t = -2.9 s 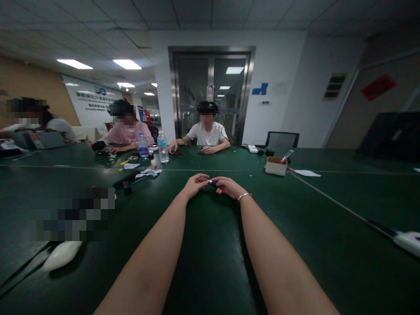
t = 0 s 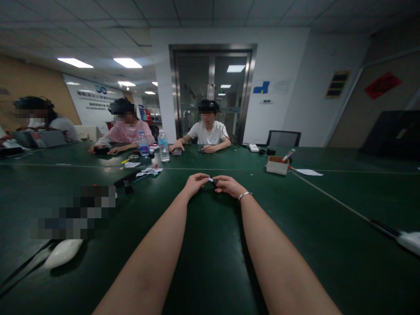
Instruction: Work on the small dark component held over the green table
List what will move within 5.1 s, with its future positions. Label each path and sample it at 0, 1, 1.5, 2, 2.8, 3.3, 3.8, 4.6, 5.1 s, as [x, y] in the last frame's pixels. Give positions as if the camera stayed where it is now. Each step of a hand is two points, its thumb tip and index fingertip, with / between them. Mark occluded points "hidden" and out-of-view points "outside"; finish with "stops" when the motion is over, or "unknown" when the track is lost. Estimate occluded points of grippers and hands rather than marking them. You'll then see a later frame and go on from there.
small black block: [215, 183] [210, 185] [251, 183] [303, 196] [303, 196] [310, 198] [313, 198] [317, 198] [317, 198]
small black block: [129, 190] [129, 190] [129, 190] [129, 190] [128, 189] [127, 188] [183, 187] [209, 183] [214, 181]
left hand: [210, 179]/[210, 177] [211, 179]/[208, 180] [202, 174]/[201, 178] [211, 174]/[210, 173] [157, 173]/[148, 167] [129, 185]/[124, 183] [186, 185]/[185, 183] [208, 181]/[208, 179] [210, 178]/[209, 183]
right hand: [216, 185]/[212, 180] [206, 190]/[210, 186] [247, 184]/[250, 183] [272, 173]/[275, 168] [294, 180]/[299, 182] [301, 190]/[304, 190] unknown

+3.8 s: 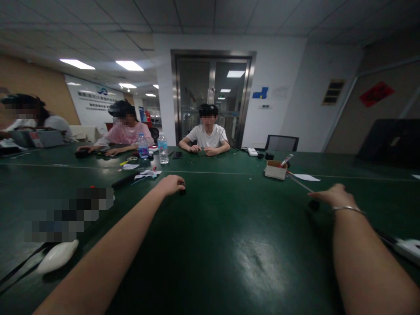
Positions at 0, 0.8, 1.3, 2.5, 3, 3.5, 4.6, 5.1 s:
small black block: [182, 191] [208, 186] [213, 185] stops
left hand: [184, 188]/[184, 186] [207, 184]/[207, 183] [209, 182]/[208, 186] [211, 180]/[208, 190] [213, 185]/[210, 183] [213, 187]/[211, 183] [209, 181]/[207, 186] [210, 184]/[209, 183]

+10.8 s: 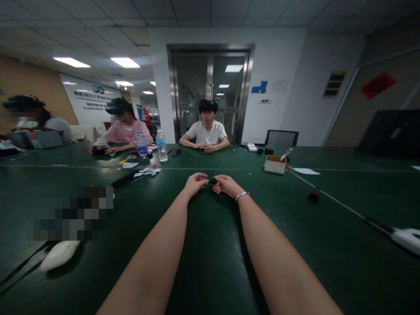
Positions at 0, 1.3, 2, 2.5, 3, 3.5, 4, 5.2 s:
left hand: [209, 181]/[208, 177] [209, 181]/[209, 179] [209, 182]/[209, 179] [210, 180]/[207, 180] [208, 176]/[207, 186] [208, 182]/[207, 177] [209, 178]/[208, 180] [209, 180]/[207, 184]

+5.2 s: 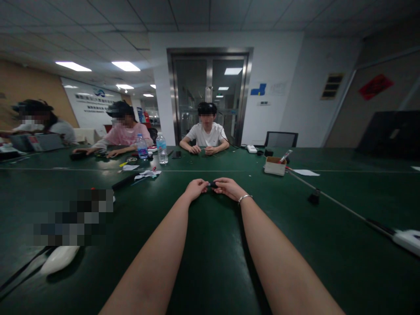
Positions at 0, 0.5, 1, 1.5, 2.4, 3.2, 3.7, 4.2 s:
left hand: [209, 182]/[208, 186] [209, 180]/[208, 188] [208, 179]/[207, 189] [208, 178]/[206, 189] [208, 179]/[207, 187] [208, 182]/[207, 178] [208, 180]/[206, 181] [209, 181]/[207, 183]

